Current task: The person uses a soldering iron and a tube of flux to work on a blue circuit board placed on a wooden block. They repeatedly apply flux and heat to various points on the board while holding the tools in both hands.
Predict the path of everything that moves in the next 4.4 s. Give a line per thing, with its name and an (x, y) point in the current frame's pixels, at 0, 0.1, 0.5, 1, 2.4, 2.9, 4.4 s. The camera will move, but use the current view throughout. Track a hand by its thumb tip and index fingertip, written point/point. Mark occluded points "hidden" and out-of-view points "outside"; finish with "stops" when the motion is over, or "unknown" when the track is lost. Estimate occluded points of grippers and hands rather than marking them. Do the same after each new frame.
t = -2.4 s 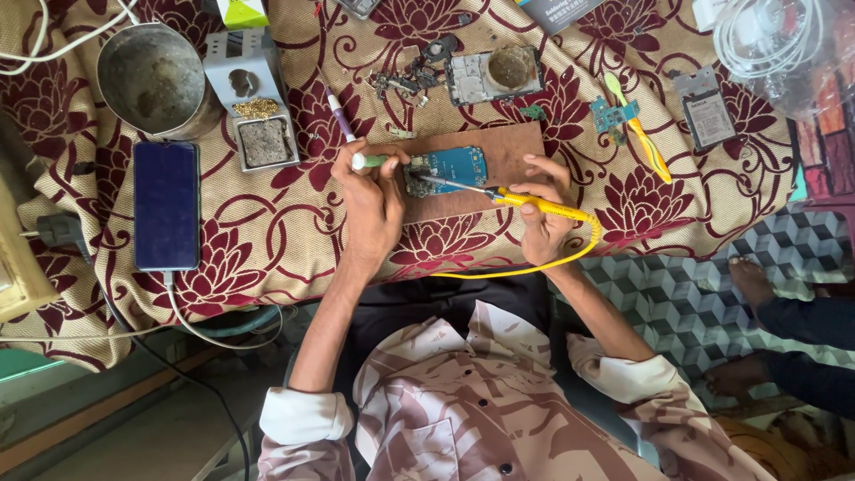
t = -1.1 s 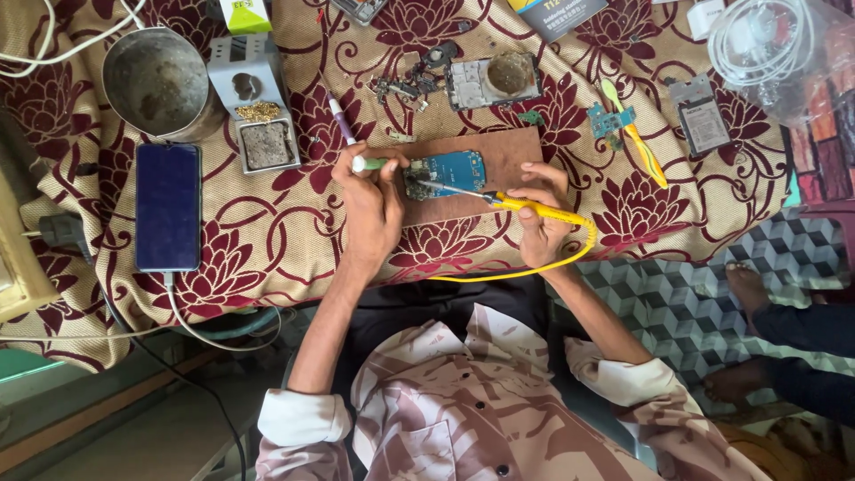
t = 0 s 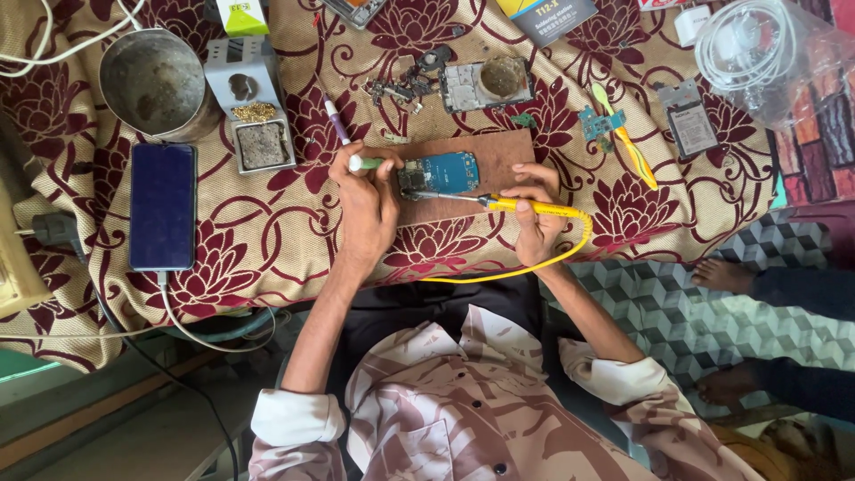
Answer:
right hand: (522, 201)/(506, 194) (521, 200)/(504, 194) (514, 196)/(499, 197) (525, 191)/(508, 191) (514, 198)/(506, 199) (531, 200)/(511, 194) (539, 193)/(515, 192)

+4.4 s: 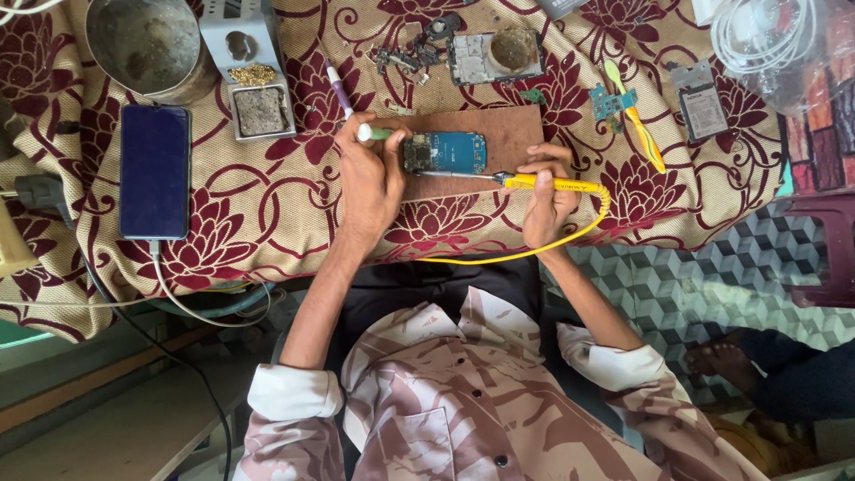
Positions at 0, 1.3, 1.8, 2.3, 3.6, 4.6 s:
yellow soldering iron: (520, 180) (500, 170) (506, 187) (557, 229) (598, 159) (587, 189)
green screwdriver with white cap: (382, 134) (384, 134) (387, 129) (376, 124) (422, 95) (359, 131)
left hand: (396, 133)/(370, 118) (399, 134)/(372, 120) (400, 128)/(374, 116) (384, 121)/(375, 114) (422, 98)/(418, 82) (368, 127)/(362, 122)
right hand: (546, 173)/(520, 172) (500, 156)/(512, 165) (510, 174)/(514, 176) (584, 230)/(565, 221) (617, 162)/(608, 154) (606, 216)/(600, 184)

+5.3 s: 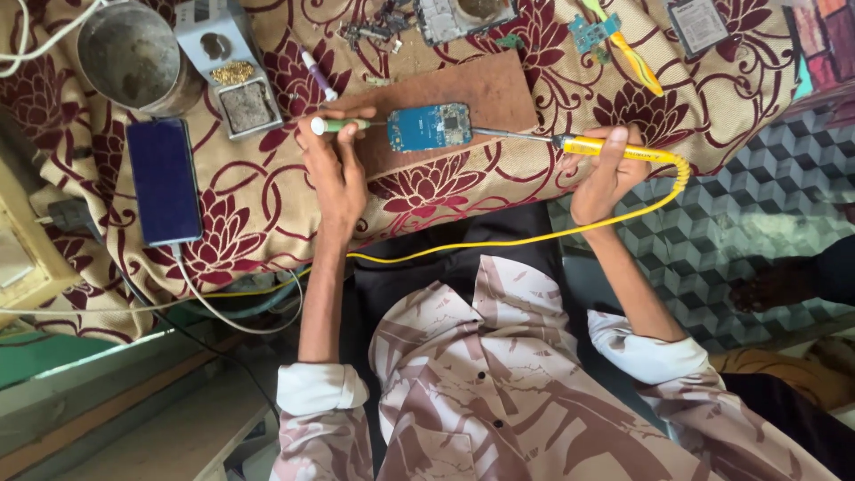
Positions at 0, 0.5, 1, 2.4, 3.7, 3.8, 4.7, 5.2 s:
yellow soldering iron: (580, 146) (564, 155) (556, 159) (572, 42) (528, 13) (544, 28) (607, 92) (565, 103)
green screwdriver with white cap: (338, 126) (344, 132) (355, 124) (352, 131) (344, 131) (344, 130) (345, 132) (336, 132)
left hand: (345, 124)/(341, 117) (349, 128)/(345, 123) (361, 118)/(358, 115) (360, 128)/(353, 122) (352, 124)/(346, 123) (352, 125)/(348, 123) (350, 126)/(345, 123) (343, 128)/(343, 123)
right hand: (620, 130)/(591, 136) (588, 142)/(570, 148) (577, 149)/(564, 156) (586, 39)/(575, 24) (535, 12)/(526, 15) (559, 14)/(544, 23) (652, 86)/(609, 104) (605, 95)/(566, 92)

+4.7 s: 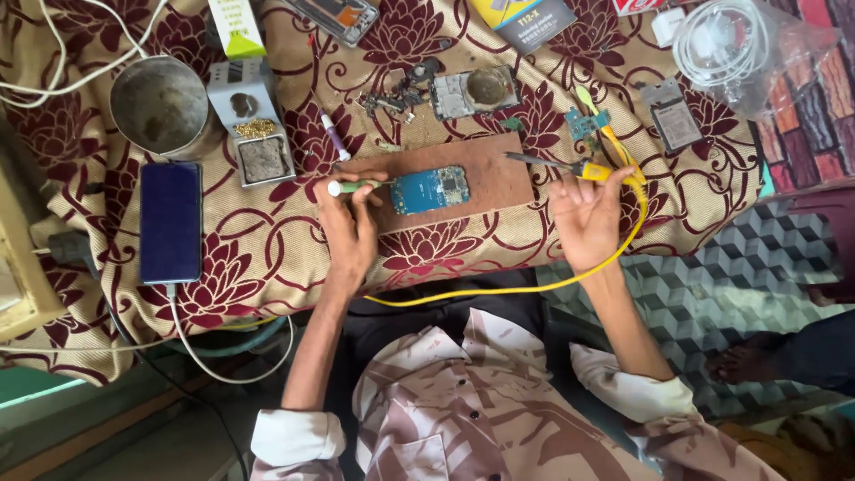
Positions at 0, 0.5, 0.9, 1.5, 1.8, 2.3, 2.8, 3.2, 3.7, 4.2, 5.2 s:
yellow soldering iron: (596, 172) (558, 180) (565, 172) (567, 193) (560, 197) (557, 203) (555, 203) (555, 206) (555, 203) (555, 208) (530, 176)
green screwdriver with white cap: (353, 187) (344, 186) (338, 186) (335, 198) (338, 201) (345, 202) (343, 201) (343, 201) (342, 200) (345, 199) (358, 192)
left hand: (358, 182)/(354, 178) (351, 184)/(352, 178) (349, 184)/(347, 176) (344, 196)/(343, 191) (348, 198)/(347, 192) (355, 198)/(351, 194) (352, 198)/(351, 192) (353, 198)/(351, 193) (352, 198)/(351, 193) (354, 195)/(352, 194) (366, 189)/(364, 185)
right hand: (636, 172)/(597, 184) (594, 177)/(559, 169) (589, 176)/(566, 165) (596, 189)/(567, 184) (584, 188)/(566, 187) (580, 198)/(563, 197) (578, 197)/(563, 197) (576, 198)/(562, 199) (577, 197)/(560, 197) (569, 198)/(560, 201) (532, 154)/(541, 179)

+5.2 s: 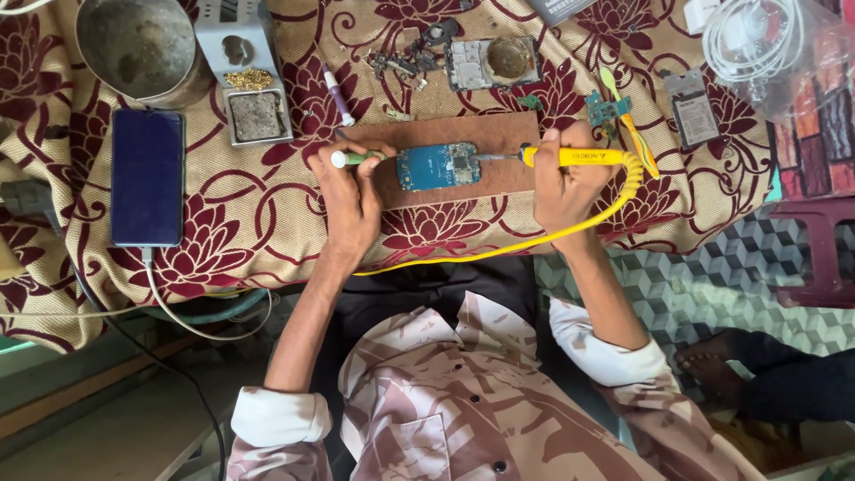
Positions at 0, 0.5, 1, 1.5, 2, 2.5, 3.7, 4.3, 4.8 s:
yellow soldering iron: (544, 158) (544, 127) (555, 137) (550, 156) (577, 158) (598, 109) (602, 132) (565, 171) (565, 164)
right hand: (549, 133)/(555, 161) (550, 97)/(547, 138) (560, 111)/(572, 156) (549, 136)/(567, 164) (601, 141)/(588, 159) (615, 99)/(594, 117) (622, 131)/(607, 124) (592, 168)/(568, 160) (595, 156)/(563, 156)

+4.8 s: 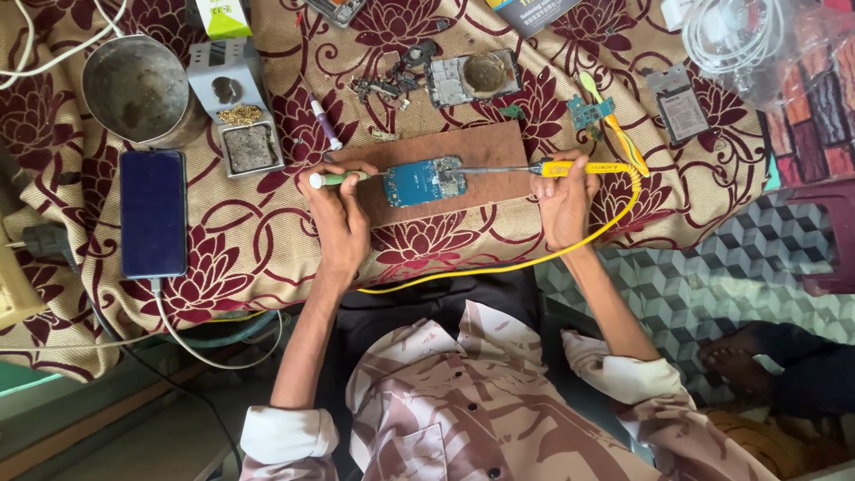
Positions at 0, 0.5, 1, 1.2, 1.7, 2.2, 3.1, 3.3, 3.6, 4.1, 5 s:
yellow soldering iron: (557, 168) (557, 182) (561, 184) (564, 186) (564, 185) (560, 188) (554, 188) (555, 186) (549, 187) stops
right hand: (585, 159)/(555, 161) (579, 171)/(562, 175) (581, 180)/(571, 174) (587, 181)/(578, 172) (586, 182)/(580, 169) (580, 185)/(572, 177) (573, 184)/(565, 179) (575, 184)/(566, 178) (568, 185)/(560, 180) stops

